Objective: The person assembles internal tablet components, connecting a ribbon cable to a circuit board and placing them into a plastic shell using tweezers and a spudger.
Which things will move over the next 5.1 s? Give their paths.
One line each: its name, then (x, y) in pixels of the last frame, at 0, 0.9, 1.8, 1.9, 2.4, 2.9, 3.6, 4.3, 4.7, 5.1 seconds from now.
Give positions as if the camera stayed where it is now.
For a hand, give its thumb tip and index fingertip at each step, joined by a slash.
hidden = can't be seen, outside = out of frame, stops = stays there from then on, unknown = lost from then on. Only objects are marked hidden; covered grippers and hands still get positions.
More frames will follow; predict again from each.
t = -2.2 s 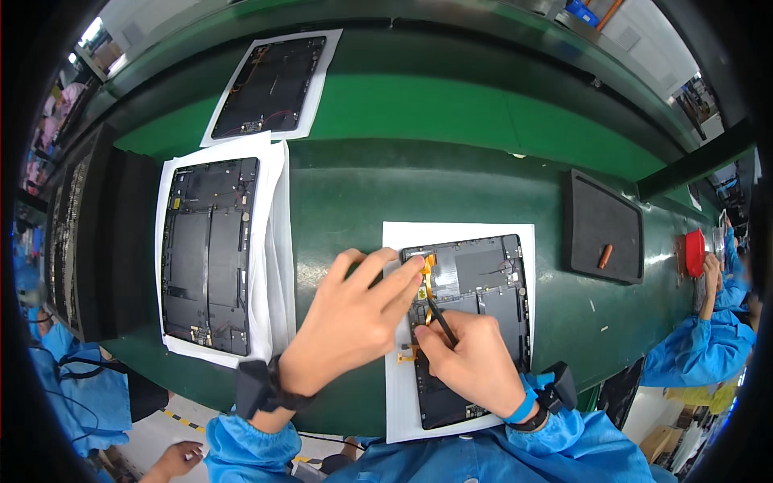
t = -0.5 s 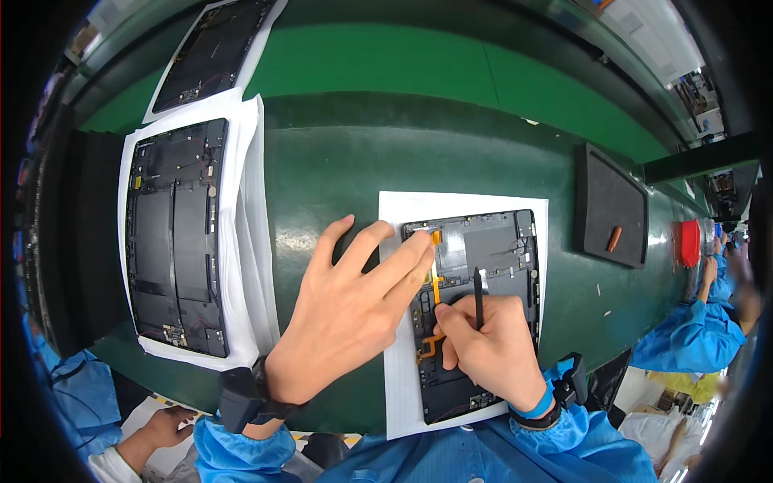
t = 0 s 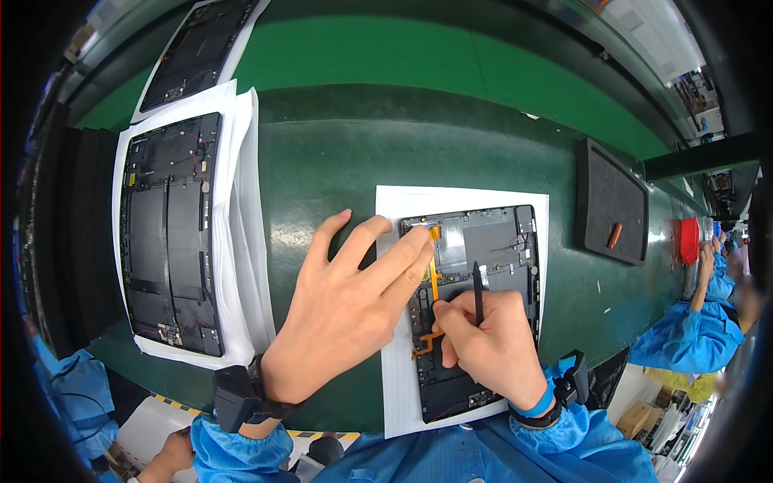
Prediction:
black spudger: (478, 302) (478, 302) (654, 226) (636, 219) (633, 209) (474, 325) (434, 361) (618, 244) (608, 289) (497, 330)
small orange-red cylindrical tool: (615, 235) (615, 235) (615, 235) (615, 235) (619, 231) (438, 330) (503, 293) (560, 253) (612, 247) (612, 247)
left hand: (385, 287)/(415, 248) (377, 284)/(421, 245) (377, 354)/(413, 340) (384, 359)/(417, 345) (382, 354)/(420, 336) (416, 375)/(399, 339) (419, 374)/(395, 335) (405, 376)/(382, 340) (403, 376)/(390, 345) (406, 376)/(394, 343)
right hand: (441, 308)/(440, 336) (446, 315)/(452, 347) (629, 221)/(633, 236) (620, 212)/(627, 233) (612, 216)/(614, 226) (445, 336)/(450, 317) (441, 349)/(428, 340) (577, 249)/(565, 252) (651, 255)/(606, 249) (467, 333)/(475, 323)

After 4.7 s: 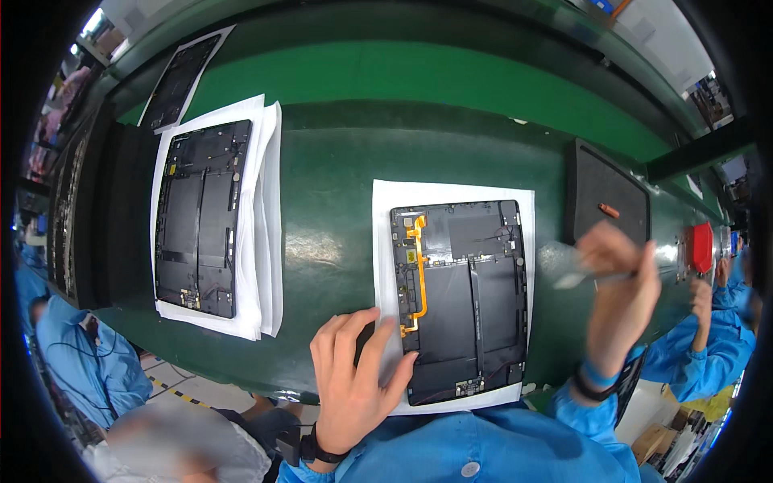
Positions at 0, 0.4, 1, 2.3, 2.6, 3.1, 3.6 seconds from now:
black tablet shell: (461, 299) (461, 299) (461, 299) (461, 299) (461, 299) (450, 290) (411, 86)
white foam sheet: (454, 296) (454, 296) (454, 296) (454, 296) (454, 296) (445, 290) (411, 90)
orange ribbon cable: (423, 275) (423, 275) (423, 275) (423, 275) (423, 275) (414, 273) (396, 39)
black spudger: (599, 277) (487, 315) (480, 319) (478, 333) (477, 319) (492, 312) (604, 313)
left hand: (399, 361)/(386, 325) (402, 362)/(390, 324) (406, 362)/(398, 328) (416, 376)/(378, 299) (415, 374)/(374, 301) (403, 369)/(382, 363) (312, 74)/(323, 62)
right hand: (641, 239)/(595, 238) (458, 315)/(466, 308) (447, 314)/(458, 313) (435, 330)/(455, 331) (442, 312)/(460, 318) (465, 307)/(483, 312) (598, 300)/(602, 308)

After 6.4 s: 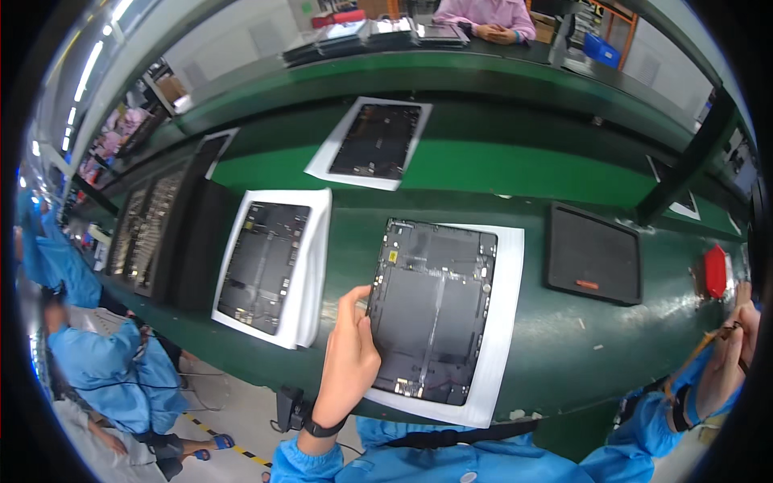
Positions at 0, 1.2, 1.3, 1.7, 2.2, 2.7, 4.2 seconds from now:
black spudger: (732, 328) (445, 266) (445, 259) (443, 251) (468, 340) (470, 328) (458, 337)
black tablet shell: (431, 309) (451, 342) stops
white foam sheet: (441, 318) (455, 339) stops
orange ribbon cable: (688, 360) (445, 323) (444, 323) (441, 321) (436, 323) (437, 323) (433, 317)
left hand: (367, 322)/(367, 290) (391, 286)/(388, 284) (399, 280)/(398, 277) (398, 282)/(404, 275) (387, 314)/(414, 300) (392, 309)/(416, 297) (397, 312)/(427, 293)
right hand: (736, 341)/(737, 320) (434, 284)/(438, 283) (434, 286)/(440, 284) (432, 284)/(448, 280) (445, 344)/(452, 355) (443, 334)/(442, 349) (436, 338)/(435, 362)

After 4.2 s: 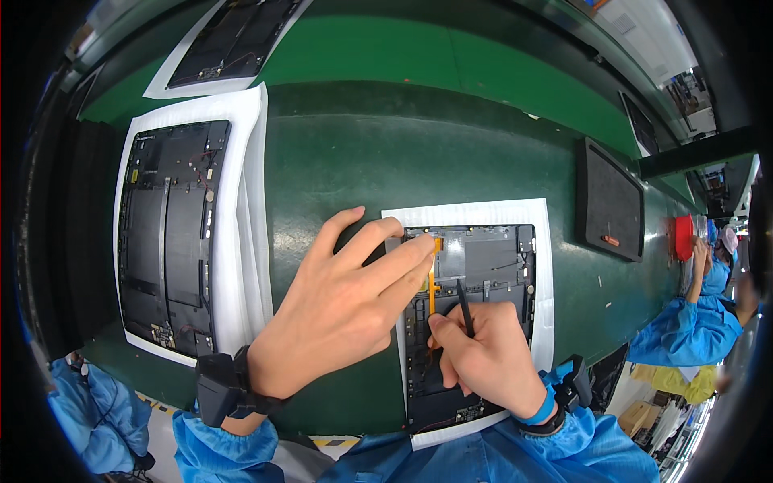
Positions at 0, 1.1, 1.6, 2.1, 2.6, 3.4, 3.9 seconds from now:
orange ribbon cable: (431, 293) (413, 292) hidden hidden hidden hidden hidden
left hand: (375, 293)/(422, 260) (365, 298)/(409, 259) (365, 266)/(402, 241) (358, 240)/(385, 226) (342, 186)/(355, 176) (428, 247)/(419, 244) (433, 258)/(422, 251)
right hand: (436, 321)/(437, 351) (427, 348)/(426, 338) (423, 309)/(431, 286) (500, 285)/(504, 264) (497, 300)/(501, 281) (417, 240)/(418, 225) (424, 218)/(425, 205)

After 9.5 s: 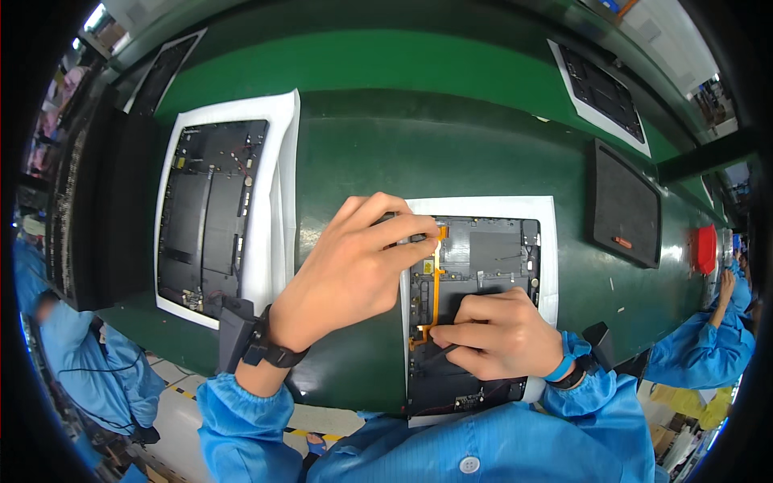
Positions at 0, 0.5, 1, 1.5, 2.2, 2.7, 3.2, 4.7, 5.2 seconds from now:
black spudger: (448, 349) (558, 300) (569, 278) (571, 272) (577, 261) (531, 296) (559, 303) (428, 348) (409, 356)
left hand: (389, 264)/(427, 248) (457, 337)/(420, 299) (470, 328)/(428, 301) (486, 345)/(421, 307) (460, 399)/(436, 368) (408, 366)/(405, 363) (407, 332)/(404, 332) (414, 368)/(415, 356) (415, 377)/(420, 360)
right hand: (457, 352)/(444, 338) (547, 303)/(550, 297) (562, 283)/(564, 286) (560, 282)/(561, 280) (565, 267)/(564, 267) (544, 277)/(518, 291) (546, 293)/(542, 284) (440, 339)/(428, 327) (436, 340)/(420, 326)

